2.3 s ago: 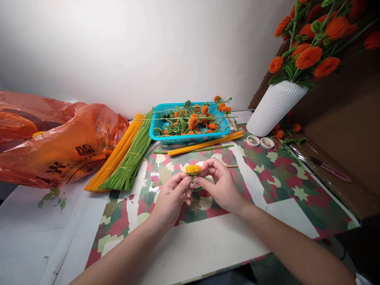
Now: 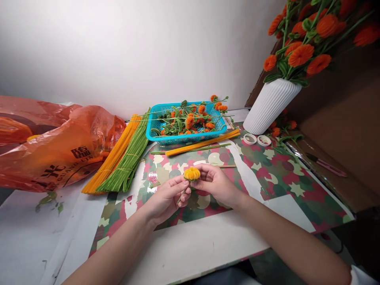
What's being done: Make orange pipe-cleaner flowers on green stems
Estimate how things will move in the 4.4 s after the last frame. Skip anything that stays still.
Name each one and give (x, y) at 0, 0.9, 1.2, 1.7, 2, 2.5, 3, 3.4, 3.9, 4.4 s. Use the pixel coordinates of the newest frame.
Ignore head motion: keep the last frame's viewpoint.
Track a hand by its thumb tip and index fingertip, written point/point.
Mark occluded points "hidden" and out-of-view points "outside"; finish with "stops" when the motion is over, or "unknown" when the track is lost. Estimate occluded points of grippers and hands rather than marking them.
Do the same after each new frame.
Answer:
yellow-orange pipe-cleaner flower with green stem: (192, 174) (192, 172) (191, 171) (190, 168) (192, 170) (186, 180) stops
left hand: (192, 182)/(187, 187) (192, 180)/(191, 186) (190, 177)/(188, 185) (193, 176)/(189, 187) (193, 179)/(191, 186) (193, 182)/(189, 175) (185, 187)/(191, 170) (194, 188)/(191, 174) (189, 190)/(192, 172) (186, 191)/(191, 180)
right hand: (188, 183)/(188, 176) (189, 180)/(190, 173) (188, 180)/(184, 178) (189, 179)/(186, 177) (189, 178)/(189, 179) (195, 180)/(196, 187) (192, 182)/(196, 182) (193, 186)/(197, 179) (192, 187)/(201, 176) (189, 190)/(200, 176)

